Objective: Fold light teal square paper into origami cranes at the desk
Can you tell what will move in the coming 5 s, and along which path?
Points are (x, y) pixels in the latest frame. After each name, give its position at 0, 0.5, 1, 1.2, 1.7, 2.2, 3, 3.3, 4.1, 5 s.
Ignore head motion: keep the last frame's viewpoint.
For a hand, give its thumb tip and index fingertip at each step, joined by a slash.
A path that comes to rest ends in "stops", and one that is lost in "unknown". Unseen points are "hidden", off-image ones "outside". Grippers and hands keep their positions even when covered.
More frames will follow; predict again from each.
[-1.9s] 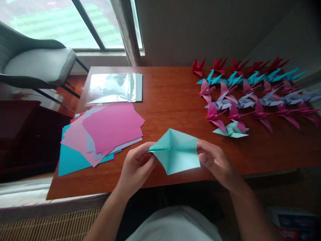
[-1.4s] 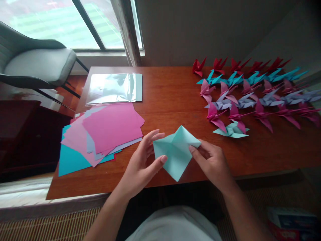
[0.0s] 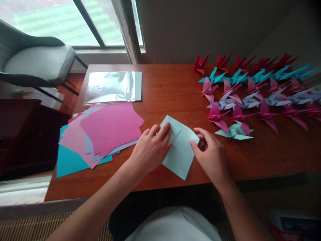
left hand: (171, 144)/(172, 130) (164, 131)/(165, 118) (164, 131)/(166, 115) (165, 131)/(166, 114) (165, 131)/(165, 113) (165, 131)/(165, 113) (170, 146)/(175, 132) stops
right hand: (192, 139)/(194, 130) (190, 139)/(187, 135) (190, 141)/(180, 130) (188, 144)/(175, 135) (186, 145)/(174, 139) (185, 146)/(175, 139) (185, 145)/(175, 138) (183, 133)/(176, 131) (174, 122)/(177, 124) (167, 110)/(171, 114)

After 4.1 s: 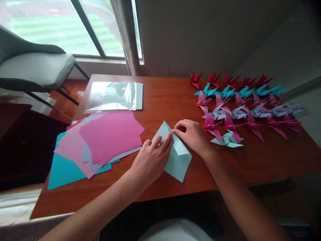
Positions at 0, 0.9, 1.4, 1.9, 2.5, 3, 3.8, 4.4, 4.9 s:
light teal folded paper: (174, 151) (174, 152) (173, 152) (173, 153) (173, 154) (168, 154) (175, 161) (180, 163) (180, 164)
left hand: (167, 152)/(173, 140) (168, 152)/(173, 140) (168, 152)/(173, 139) (167, 153)/(174, 141) (167, 153)/(174, 141) (154, 141)/(153, 133) (160, 150)/(156, 149) (166, 166)/(169, 142) (184, 173)/(173, 147)
right hand: (173, 130)/(176, 132) (167, 119)/(170, 122) (177, 137)/(181, 138) (178, 140)/(183, 141) (173, 130)/(171, 129) (173, 136)/(169, 130) (179, 142)/(175, 136) (178, 142)/(172, 138) (178, 143)/(168, 132)

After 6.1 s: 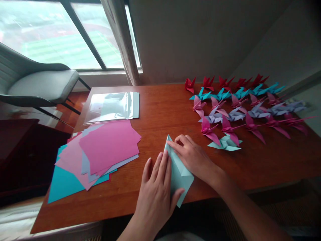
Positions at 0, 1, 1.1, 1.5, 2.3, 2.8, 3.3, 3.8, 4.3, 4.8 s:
left hand: (182, 187)/(173, 158) (183, 188)/(173, 159) (183, 188)/(173, 159) (183, 189)/(174, 159) (183, 188)/(173, 160) (182, 187)/(173, 159) (183, 188)/(173, 159) (183, 189)/(173, 159) (180, 179)/(173, 162) (168, 154)/(169, 157)

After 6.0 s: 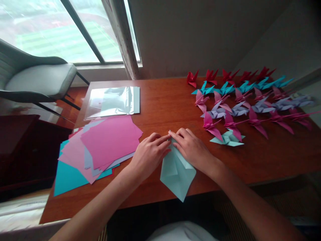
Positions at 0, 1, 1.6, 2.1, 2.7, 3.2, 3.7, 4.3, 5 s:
light teal folded paper: (177, 168) (176, 166) (177, 167) (176, 166) (178, 167) (169, 172) (167, 165) (175, 163) (174, 164)
left hand: (170, 150)/(172, 143) (159, 159)/(169, 155) (154, 167)/(168, 160) (155, 160)/(171, 153) (164, 170)/(169, 153) (156, 157)/(162, 151) (156, 145)/(157, 131) (167, 160)/(170, 149) (161, 155)/(168, 146)
right hand: (174, 143)/(169, 132) (174, 143)/(168, 132) (174, 143)/(167, 132) (174, 143)/(168, 132) (174, 143)/(169, 129) (185, 148)/(182, 137) (183, 150)/(179, 149) (187, 156)/(180, 144) (186, 154)/(191, 150)

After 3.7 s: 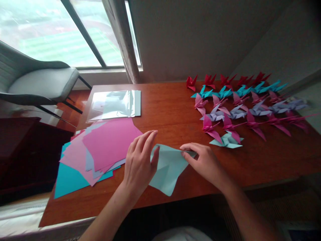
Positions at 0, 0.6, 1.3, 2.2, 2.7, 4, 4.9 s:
light teal folded paper: (168, 167) (175, 166) (174, 167) (172, 167) (171, 166) (169, 169) (169, 168)
left hand: (157, 147)/(158, 133) (167, 162)/(171, 151) (162, 158)/(168, 149) (163, 155)/(165, 142) (162, 149)/(162, 136) stops
right hand: (183, 152)/(180, 151) (187, 159)/(180, 146) (186, 156)/(191, 152) (183, 157)/(179, 148) (183, 157)/(180, 146) (181, 165)/(171, 159) (181, 166)/(170, 160)

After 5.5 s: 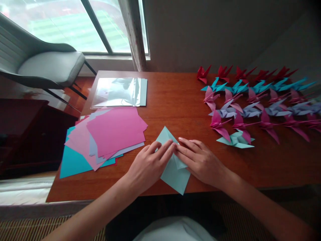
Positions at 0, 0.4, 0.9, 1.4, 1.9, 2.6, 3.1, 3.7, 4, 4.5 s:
left hand: (165, 157)/(174, 145) (166, 158)/(174, 145) (166, 159)/(174, 148) (165, 159)/(173, 147) (164, 159)/(173, 148) (165, 159)/(174, 148) (159, 148)/(153, 138) (164, 147)/(152, 147) (167, 146)/(165, 140) (166, 157)/(175, 149)
right hand: (185, 159)/(173, 151) (183, 170)/(176, 152) (176, 141)/(179, 142) (175, 139)/(178, 139) (165, 125)/(169, 125) (175, 141)/(180, 140) (177, 142)/(180, 143) (178, 143)/(181, 145) stops

